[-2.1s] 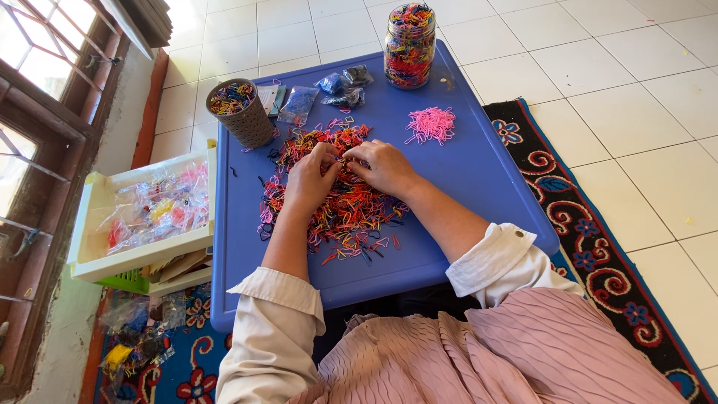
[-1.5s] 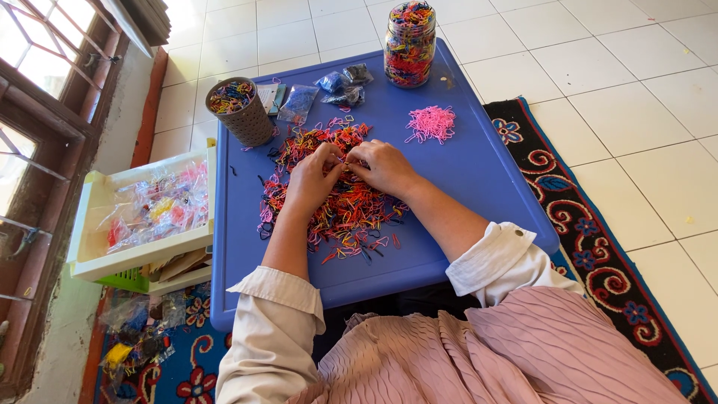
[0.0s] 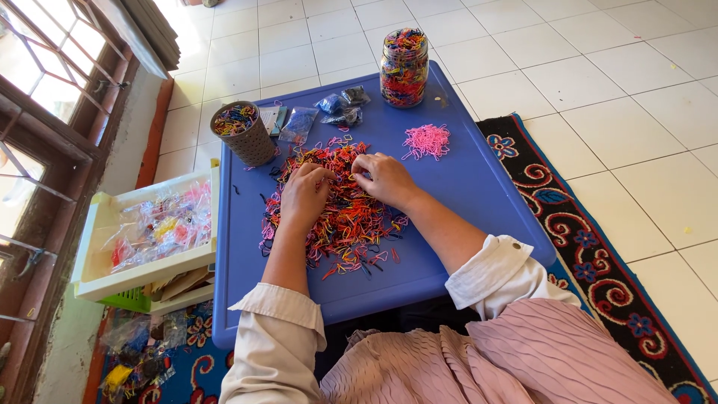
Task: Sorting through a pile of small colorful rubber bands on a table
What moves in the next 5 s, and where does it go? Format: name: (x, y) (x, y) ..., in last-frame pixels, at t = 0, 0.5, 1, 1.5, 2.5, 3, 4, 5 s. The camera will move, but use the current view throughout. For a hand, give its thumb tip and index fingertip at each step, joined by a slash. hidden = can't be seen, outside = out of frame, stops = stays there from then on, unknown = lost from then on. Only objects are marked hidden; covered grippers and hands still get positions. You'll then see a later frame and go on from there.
left hand: (327, 182)/(333, 179) (337, 188)/(338, 183) (336, 191)/(335, 188) (322, 182)/(328, 184) (330, 180)/(331, 178) (338, 182)/(340, 176) (351, 183)/(348, 182) (345, 180)/(342, 181)
right hand: (354, 177)/(355, 174) (356, 179)/(356, 176) (358, 179)/(357, 177) (388, 154)/(393, 156) (382, 184)/(383, 183) (381, 188)/(382, 183) (355, 183)/(355, 180) (361, 180)/(356, 179)

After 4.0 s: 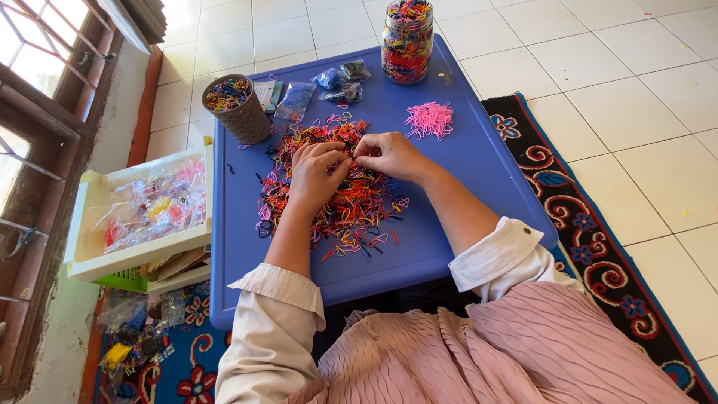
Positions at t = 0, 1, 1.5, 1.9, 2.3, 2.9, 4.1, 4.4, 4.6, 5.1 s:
right hand: (355, 163)/(356, 159) (362, 159)/(357, 158) (351, 156)/(347, 151) (346, 161)/(345, 155) (361, 157)/(359, 147) (420, 124)/(407, 125) (375, 170)/(377, 167) (369, 166)/(371, 163) (365, 167)/(367, 165) (377, 158)/(371, 162)

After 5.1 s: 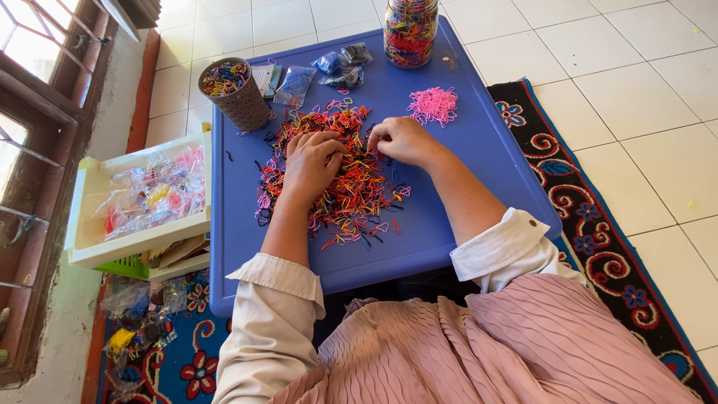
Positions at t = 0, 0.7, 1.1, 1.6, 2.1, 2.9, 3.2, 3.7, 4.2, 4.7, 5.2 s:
left hand: (342, 156)/(344, 152) (347, 161)/(347, 155) (349, 159)/(349, 155) (346, 159)/(347, 150) (348, 157)/(350, 157) (345, 154)/(347, 154) (344, 152)/(342, 150) (324, 141)/(323, 140) (314, 138)/(315, 137) (335, 145)/(337, 143) (350, 168)/(349, 157)
right hand: (379, 145)/(372, 150) (370, 152)/(370, 151) (356, 158)/(356, 157) (360, 157)/(360, 156) (373, 143)/(371, 144) (395, 144)/(401, 145) (382, 188)/(402, 196) (362, 225)/(378, 236) (345, 148)/(342, 158) (362, 141)/(361, 140) (366, 170)/(370, 168)

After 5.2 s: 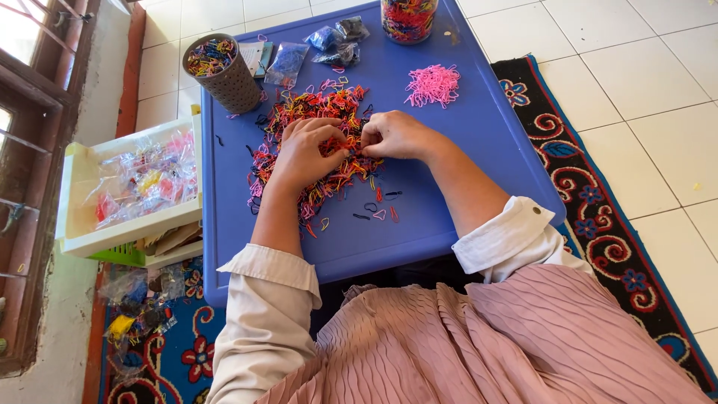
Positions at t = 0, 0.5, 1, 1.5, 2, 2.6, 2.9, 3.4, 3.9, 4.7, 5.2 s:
left hand: (346, 153)/(345, 141) (333, 137)/(334, 132) (329, 134)/(335, 130) (344, 137)/(342, 128) (342, 133)/(337, 133) (343, 134)/(338, 134) (345, 137)/(342, 123) (342, 134)/(339, 134) (332, 131)/(334, 134) (309, 111)/(294, 107) (286, 105)/(329, 92)
right hand: (363, 155)/(367, 152) (361, 131)/(358, 129) (353, 137)/(350, 137) (348, 130)/(343, 126) (353, 128)/(343, 125) (342, 129)/(339, 125) (346, 121)/(343, 119) (358, 113)/(352, 108) (395, 105)/(391, 85) (347, 116)/(358, 98) (359, 124)/(354, 116)

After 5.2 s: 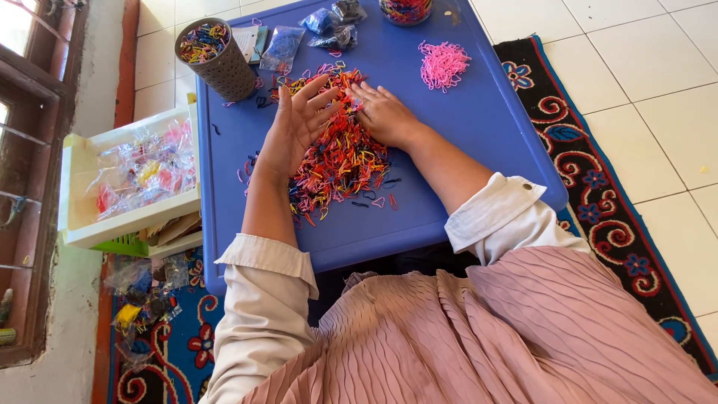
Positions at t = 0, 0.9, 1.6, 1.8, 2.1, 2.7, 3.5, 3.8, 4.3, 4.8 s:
left hand: (280, 90)/(325, 76) (266, 86)/(289, 84) (314, 109)/(321, 108) (330, 114)/(333, 108) (361, 134)/(353, 112) (330, 110)/(328, 107) (306, 110)/(311, 106) (303, 120)/(303, 119) (325, 123)/(321, 108) (327, 123)/(322, 107)
right hand: (356, 109)/(352, 102) (329, 153)/(321, 131) (363, 90)/(345, 90) (362, 93)/(347, 92) (380, 100)/(361, 96) (347, 98)/(339, 93) (344, 107)/(342, 106) (348, 95)/(351, 98) (360, 91)/(365, 96) (364, 99)/(364, 97)

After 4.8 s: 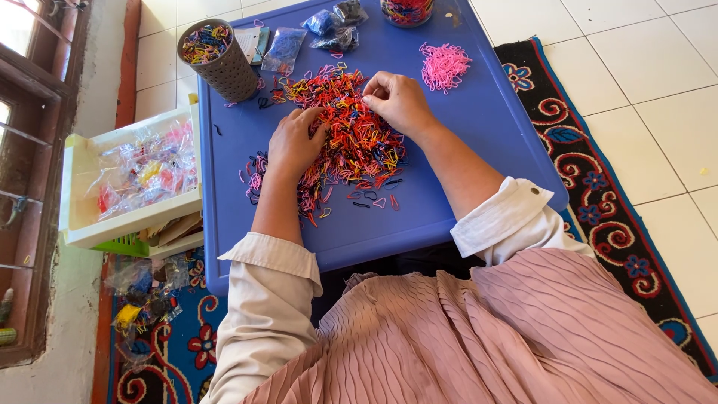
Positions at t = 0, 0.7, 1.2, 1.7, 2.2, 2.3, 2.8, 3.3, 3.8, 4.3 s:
left hand: (327, 123)/(322, 108) (325, 123)/(322, 107) (343, 118)/(342, 98) (335, 120)/(334, 106) (310, 102)/(310, 93) (306, 101)/(309, 92) (325, 113)/(324, 112) (345, 122)/(343, 116) (347, 123)/(343, 119) (348, 138)/(345, 127)
right hand: (364, 99)/(365, 98) (361, 101)/(358, 103) (352, 98)/(350, 98) (413, 72)/(416, 63) (352, 132)/(340, 108) (355, 112)/(343, 88) (368, 127)/(361, 123) (359, 119)/(360, 115) (350, 123)/(349, 123) (360, 128)/(363, 125)

